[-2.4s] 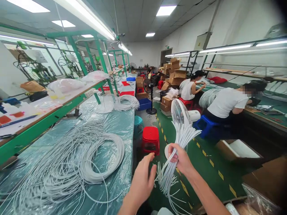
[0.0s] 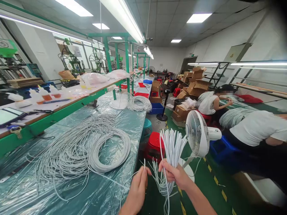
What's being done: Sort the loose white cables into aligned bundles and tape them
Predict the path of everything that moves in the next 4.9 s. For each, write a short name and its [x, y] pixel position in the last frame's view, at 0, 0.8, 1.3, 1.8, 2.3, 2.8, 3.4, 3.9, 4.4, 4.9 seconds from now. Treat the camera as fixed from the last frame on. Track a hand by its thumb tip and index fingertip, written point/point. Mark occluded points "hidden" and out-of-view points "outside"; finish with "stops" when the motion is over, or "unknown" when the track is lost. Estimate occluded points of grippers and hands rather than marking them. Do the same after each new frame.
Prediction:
bundle of white cables: [170, 166] [159, 171] [159, 168] [160, 167] [157, 170] [152, 173] [153, 172] [157, 173] [153, 173] [157, 168]
left hand: [148, 170]/[152, 176] [143, 143]/[145, 149] [153, 154]/[154, 154] [159, 159]/[159, 163] [158, 165]/[158, 166] [149, 143]/[147, 143] [154, 152]/[153, 151] [138, 138]/[141, 143] [144, 143]/[142, 148] [149, 154]/[141, 137]
right hand: [162, 161]/[162, 171] [152, 168]/[148, 178] [151, 161]/[152, 172] [150, 165]/[152, 169] [148, 167]/[152, 174] [143, 173]/[147, 189] [143, 173]/[148, 182] [147, 167]/[153, 179] [143, 171]/[147, 178] [147, 164]/[152, 177]

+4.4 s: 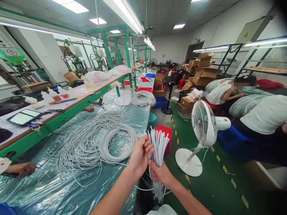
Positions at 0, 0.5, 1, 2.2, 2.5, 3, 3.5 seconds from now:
bundle of white cables: [158, 161] [162, 157] [189, 146] [219, 157] [226, 155] [249, 156] [201, 165]
left hand: [147, 134]/[146, 139] [153, 144]/[144, 129] [196, 169]/[189, 172] [216, 184]/[211, 180] [215, 184]/[200, 183] [233, 192]/[218, 191] [204, 189]/[196, 188]
right hand: [149, 159]/[152, 165] [152, 153]/[157, 165] [183, 132]/[189, 144] [210, 151]/[215, 167] [226, 133]/[241, 152] [266, 113]/outside [193, 154]/[203, 169]

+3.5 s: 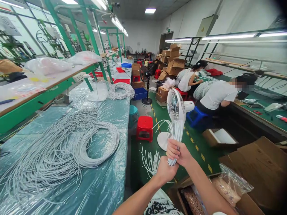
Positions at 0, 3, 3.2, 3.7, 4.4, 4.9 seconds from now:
bundle of white cables: [174, 146] [146, 149] [143, 154] [142, 158] [142, 158] [142, 162]
left hand: [178, 164]/[172, 166] [116, 166]/[123, 166] [119, 150]/[126, 151] [130, 149]/[134, 151] [123, 147]/[124, 152] [115, 123]/[115, 125]
right hand: [168, 139]/[176, 149] [137, 147]/[135, 151] [132, 158]/[132, 162] [131, 159]/[133, 163] [131, 159]/[128, 162] [136, 162]/[133, 178]

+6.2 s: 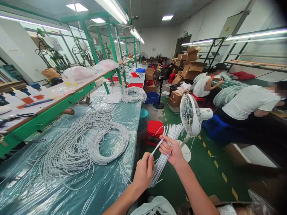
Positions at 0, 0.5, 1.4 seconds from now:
bundle of white cables: [165, 152] [159, 158] [154, 161]
left hand: [153, 158]/[154, 165] [144, 130]/[139, 139] [151, 152]/[151, 155]
right hand: [162, 137]/[160, 138] [156, 134]/[146, 140] [147, 144]/[147, 149]

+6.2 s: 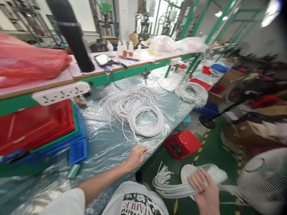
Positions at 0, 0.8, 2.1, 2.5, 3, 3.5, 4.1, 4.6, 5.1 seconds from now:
bundle of white cables: [191, 186] [193, 173] [204, 187] [206, 188] [239, 211] outside [202, 197] [191, 189] [199, 195]
left hand: [146, 151]/[148, 151] outside [177, 185]/[173, 187] [178, 184]/[170, 187] [165, 194]/[161, 200] [242, 206]/outside [244, 152]/[230, 159] [223, 149]/[217, 157] [210, 150]/[202, 156]
right hand: [199, 168]/[202, 180] [189, 164]/[180, 163] [201, 170]/[189, 167] [198, 171]/[185, 167] [264, 193]/[256, 197] [251, 191]/[218, 183] [228, 184]/[196, 186] [193, 174]/[186, 180] [205, 175]/[206, 190]

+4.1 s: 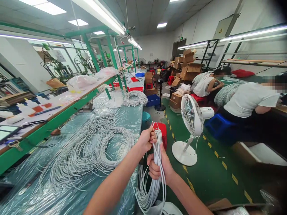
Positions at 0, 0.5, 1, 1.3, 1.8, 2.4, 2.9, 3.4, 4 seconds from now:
bundle of white cables: [155, 167] [153, 169] [156, 167] [161, 156] [185, 149] [170, 155] [178, 155] [179, 155] [182, 152]
left hand: [154, 121]/[153, 129] [153, 126]/[154, 132] [150, 132]/[152, 138] [165, 170]/[163, 173] [165, 183]/[165, 179] [136, 188]/[138, 184] [151, 183]/[153, 171] [146, 178]/[149, 177] [145, 183]/[148, 183]
right hand: [160, 144]/[149, 164] [145, 158]/[145, 166] [151, 151]/[159, 159] [157, 134]/[166, 139] [173, 127]/[189, 130] [165, 137]/[178, 141] [168, 136]/[181, 137] [168, 135]/[182, 137] [171, 135]/[185, 137]

